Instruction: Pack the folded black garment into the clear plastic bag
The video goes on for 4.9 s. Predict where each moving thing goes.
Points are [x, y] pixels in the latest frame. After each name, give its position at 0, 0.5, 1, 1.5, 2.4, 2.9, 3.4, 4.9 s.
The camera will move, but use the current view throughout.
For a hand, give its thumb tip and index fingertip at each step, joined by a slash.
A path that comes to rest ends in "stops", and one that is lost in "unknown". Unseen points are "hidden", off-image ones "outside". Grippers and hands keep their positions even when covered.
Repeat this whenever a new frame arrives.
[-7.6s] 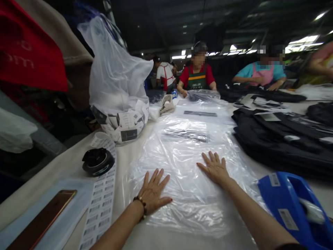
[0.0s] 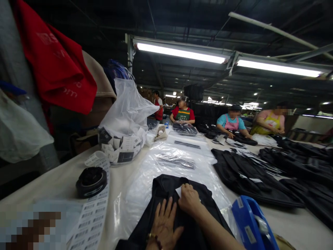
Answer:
black garment: [180, 217] [180, 217] [180, 217] [186, 213] [187, 219] [186, 220] [185, 202] [186, 199]
black and white hang tags: [180, 192] [185, 198] [183, 198] [185, 199] [192, 199] [191, 197] [193, 197] [184, 205]
right hand: [182, 198]/[181, 192] [189, 199]/[189, 192] [186, 202]/[186, 193] [183, 216]/[186, 193] [194, 203]/[194, 195] [195, 205]/[194, 197] [194, 207]/[192, 200] [251, 203]/[254, 205]

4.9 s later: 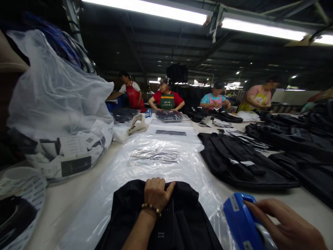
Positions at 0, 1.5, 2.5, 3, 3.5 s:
black garment: [159, 219] [143, 240] [146, 233] [148, 230] [148, 230]
clear plastic bag: [153, 177] [153, 177] [147, 181] [146, 181] [150, 180]
left hand: [172, 181]/[164, 187] [166, 204]/[159, 214] [160, 189]/[159, 199] [155, 179]/[155, 180] [141, 165]/[143, 169]
right hand: [250, 210]/[252, 208] [158, 198]/[156, 183] [163, 158]/[165, 165] [165, 149]/[167, 159] [168, 148]/[168, 159]

